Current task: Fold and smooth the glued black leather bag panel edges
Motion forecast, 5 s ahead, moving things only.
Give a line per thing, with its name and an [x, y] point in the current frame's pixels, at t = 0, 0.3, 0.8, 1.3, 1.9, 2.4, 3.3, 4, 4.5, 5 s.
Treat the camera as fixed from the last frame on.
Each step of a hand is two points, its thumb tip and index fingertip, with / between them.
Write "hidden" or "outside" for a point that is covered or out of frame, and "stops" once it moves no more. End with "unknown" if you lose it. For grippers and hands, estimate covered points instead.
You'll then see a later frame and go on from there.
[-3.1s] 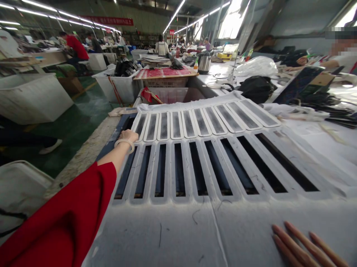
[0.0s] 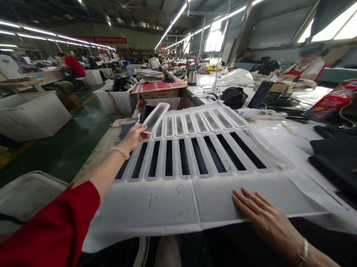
white-edged oblong base panel with black divider: hidden [193, 116] outside hidden hidden hidden outside outside outside hidden
right hand: [255, 212]/[232, 200] [243, 209]/[232, 192] unknown

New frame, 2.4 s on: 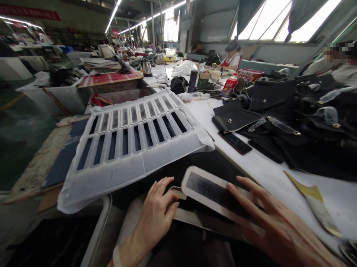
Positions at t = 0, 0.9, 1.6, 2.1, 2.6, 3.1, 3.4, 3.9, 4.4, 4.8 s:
white-edged oblong base panel with black divider: [218, 195] [199, 210] [204, 211] [207, 209] [206, 209] [211, 212] [211, 212] [211, 212] [215, 214] [215, 213]
black leather bag body: [204, 241] [192, 241] [185, 231] [177, 227] [173, 227] [180, 234] [179, 235] [187, 236] [192, 235] [191, 232]
left hand: [173, 203]/[178, 204] [162, 190]/[179, 199] [166, 187]/[180, 192] [166, 188]/[179, 190] [163, 189]/[176, 190] [164, 191]/[176, 191] [164, 192]/[174, 190] [164, 193]/[176, 193] [168, 199]/[170, 189] [166, 191]/[169, 191]
right hand: [245, 216]/[223, 204] [213, 220]/[201, 198] [207, 216]/[191, 195] [189, 215]/[177, 198] [180, 217]/[170, 201] [177, 209]/[170, 202] [171, 207]/[171, 204] [175, 209]/[170, 204] [172, 211]/[173, 199] [170, 207]/[171, 200]

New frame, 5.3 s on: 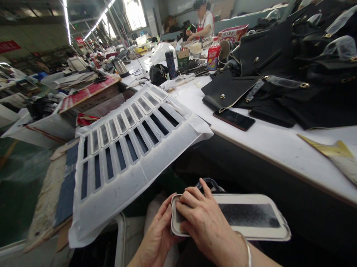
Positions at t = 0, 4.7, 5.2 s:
white-edged oblong base panel with black divider: [230, 216] [218, 212] [225, 213]
black leather bag body: [201, 256] [279, 264] [269, 252]
left hand: [171, 206]/[175, 196] [262, 227]/[289, 230] [269, 198]/[285, 209]

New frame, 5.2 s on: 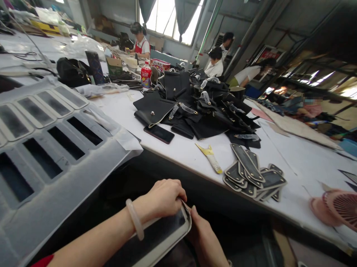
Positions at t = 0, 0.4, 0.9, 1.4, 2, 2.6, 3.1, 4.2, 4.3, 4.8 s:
white-edged oblong base panel with black divider: [146, 239] [145, 238] [146, 236] [151, 235] [142, 240] [135, 243] [135, 239] [139, 241] [131, 242] [129, 257]
black leather bag body: [177, 256] [177, 254] [175, 255] [177, 255] [179, 260] [178, 261] [176, 258] [173, 264] [171, 264] outside
left hand: [178, 202]/[187, 205] [177, 206]/[188, 210] [178, 205]/[185, 209] [176, 203]/[177, 202] [160, 232]/[174, 215] [163, 231]/[175, 218] [162, 236]/[174, 219] [161, 234]/[173, 226] [161, 230]/[172, 225] [132, 213]/[138, 205]
right hand: [191, 205]/[175, 208] [188, 205]/[175, 208] [184, 206]/[175, 219] [182, 204]/[176, 217] [182, 205]/[172, 205] [184, 214]/[182, 226] [183, 211]/[182, 225] [176, 205]/[169, 206] [173, 205]/[168, 206] [177, 208]/[174, 195]

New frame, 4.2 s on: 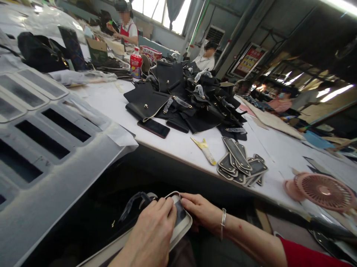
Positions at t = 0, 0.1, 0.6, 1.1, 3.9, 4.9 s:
white-edged oblong base panel with black divider: [142, 237] [134, 239] [134, 255] [140, 250] [149, 236] [145, 251]
black leather bag body: [178, 254] [177, 254] outside outside [157, 203] [167, 266]
left hand: [165, 227]/[175, 218] [164, 224]/[175, 217] [137, 212]/[141, 204] [114, 246]/[122, 217] [168, 214]/[173, 199] [145, 234]/[158, 212]
right hand: [178, 198]/[170, 199] [175, 199]/[168, 199] [178, 201]/[173, 188] [153, 187]/[159, 196] unknown

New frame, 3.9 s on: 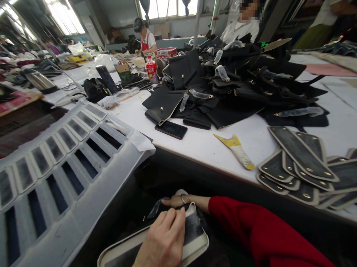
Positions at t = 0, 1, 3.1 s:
white-edged oblong base panel with black divider: [155, 245] [149, 259] [159, 257]
black leather bag body: [167, 211] outside outside
left hand: [177, 226]/[186, 210] [150, 242]/[163, 223] [134, 222]/[134, 232]

